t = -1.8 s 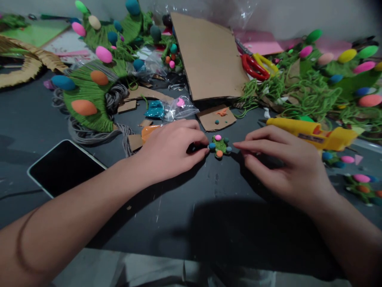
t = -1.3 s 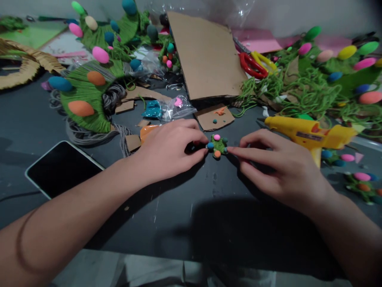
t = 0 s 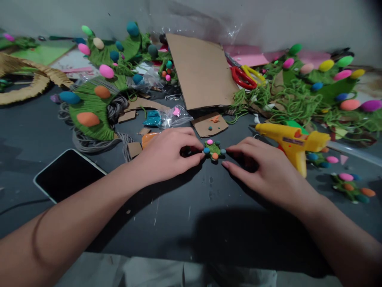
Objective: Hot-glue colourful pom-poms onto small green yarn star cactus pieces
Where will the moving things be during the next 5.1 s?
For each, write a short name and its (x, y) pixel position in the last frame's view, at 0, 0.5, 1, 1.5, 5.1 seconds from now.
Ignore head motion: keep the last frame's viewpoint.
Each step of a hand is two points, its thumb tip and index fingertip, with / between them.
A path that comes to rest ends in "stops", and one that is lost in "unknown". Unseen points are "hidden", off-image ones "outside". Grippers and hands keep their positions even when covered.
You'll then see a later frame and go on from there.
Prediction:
small green yarn star with pom-poms: (214, 151) (217, 148) (223, 147) (237, 170) outside
left hand: (202, 154)/(204, 153) (203, 152)/(206, 151) (206, 154)/(210, 151) (214, 177)/(222, 172) (200, 151)/(202, 154)
right hand: (226, 163)/(225, 154) (224, 163)/(224, 155) (243, 192)/(243, 181) (233, 198)/(243, 149) (371, 65)/(361, 68)

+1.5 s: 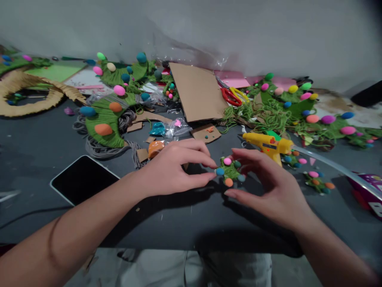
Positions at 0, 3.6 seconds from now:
small green yarn star with pom-poms: (230, 171) outside
left hand: (212, 173)/(218, 169) (200, 154)/(201, 158)
right hand: (227, 190)/(232, 152) (320, 91)/(316, 93)

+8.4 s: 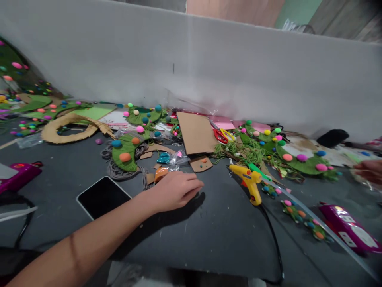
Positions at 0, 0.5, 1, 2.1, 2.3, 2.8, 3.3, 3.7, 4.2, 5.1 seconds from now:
green yarn crescent with pom-poms: (127, 150) (127, 150) (132, 152) (97, 119) (142, 156) (196, 196) (195, 207) (193, 209) (196, 209) (188, 198)
left hand: (198, 187)/(200, 188) (122, 138)/(117, 132) (131, 137)/(127, 135) (91, 101)/(88, 100) (145, 135)/(146, 132) (192, 181)/(194, 170) (197, 189)/(188, 187) (184, 172)/(184, 174) (192, 188)/(188, 182) (187, 189)/(196, 177)

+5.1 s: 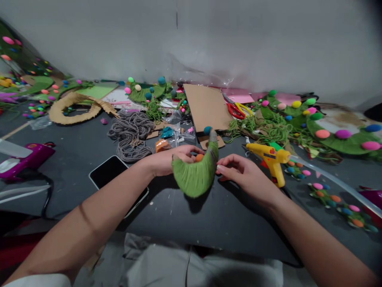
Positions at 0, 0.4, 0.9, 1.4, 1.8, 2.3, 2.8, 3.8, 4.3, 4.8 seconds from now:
green yarn crescent with pom-poms: (198, 179) (196, 181) (205, 191) (216, 194) (248, 227) (227, 201) (222, 204) (226, 202) (229, 189) (228, 182)
left hand: (197, 169)/(207, 156) (199, 174)/(209, 160) (201, 182)/(214, 164) (204, 184)/(216, 168) (192, 156)/(201, 149) (191, 155)/(199, 148) (200, 155)/(201, 154) (200, 154)/(201, 154) (197, 149)/(197, 151) (192, 146)/(193, 148)
right hand: (217, 168)/(221, 167) (218, 163)/(224, 158) (218, 164)/(224, 150) (230, 151)/(229, 158) (225, 156)/(231, 169) (213, 153)/(214, 156) (216, 221)/(210, 174) (237, 207)/(245, 233) (242, 191)/(249, 212) (242, 180)/(256, 201)

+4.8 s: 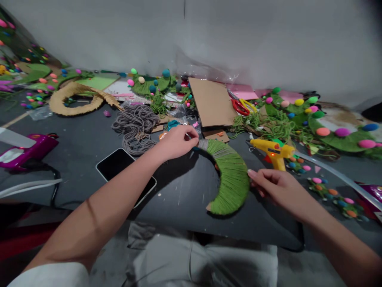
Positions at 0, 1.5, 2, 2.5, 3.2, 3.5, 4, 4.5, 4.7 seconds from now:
small green yarn star with pom-poms: (348, 208) (341, 197) (332, 233) (330, 236) (275, 212) (270, 209) (254, 215) (251, 216) (256, 221)
left hand: (198, 141)/(198, 142) (211, 152)/(214, 137) stops
right hand: (248, 173)/(260, 193) (314, 190)/(326, 173) (324, 239)/(346, 215) (316, 240)/(347, 219) (273, 219)/(272, 192) (276, 217)/(271, 189) (266, 235)/(261, 197) (256, 233)/(250, 198) (256, 235)/(255, 201)

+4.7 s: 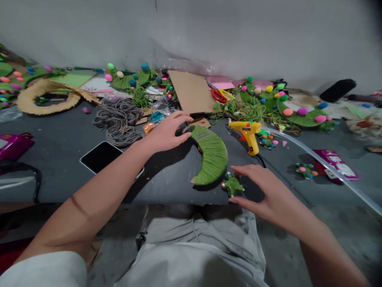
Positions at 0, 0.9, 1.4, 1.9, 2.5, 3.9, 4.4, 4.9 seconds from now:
strand of green yarn: hidden hidden (220, 108) (217, 91) (220, 6) (170, 94) (165, 95) (160, 96)
left hand: (190, 134)/(194, 121) (181, 110)/(182, 108) (182, 117)/(185, 111) (180, 118)/(185, 110) (181, 119)/(185, 112) (178, 103)/(177, 100) (161, 85)/(165, 89) (149, 79)/(152, 80)
right hand: (233, 197)/(231, 170) (230, 145)/(224, 146) (214, 103)/(217, 102) (207, 71)/(210, 74) outside (162, 87)/(167, 87) (172, 99)/(172, 98) (165, 112)/(169, 111)

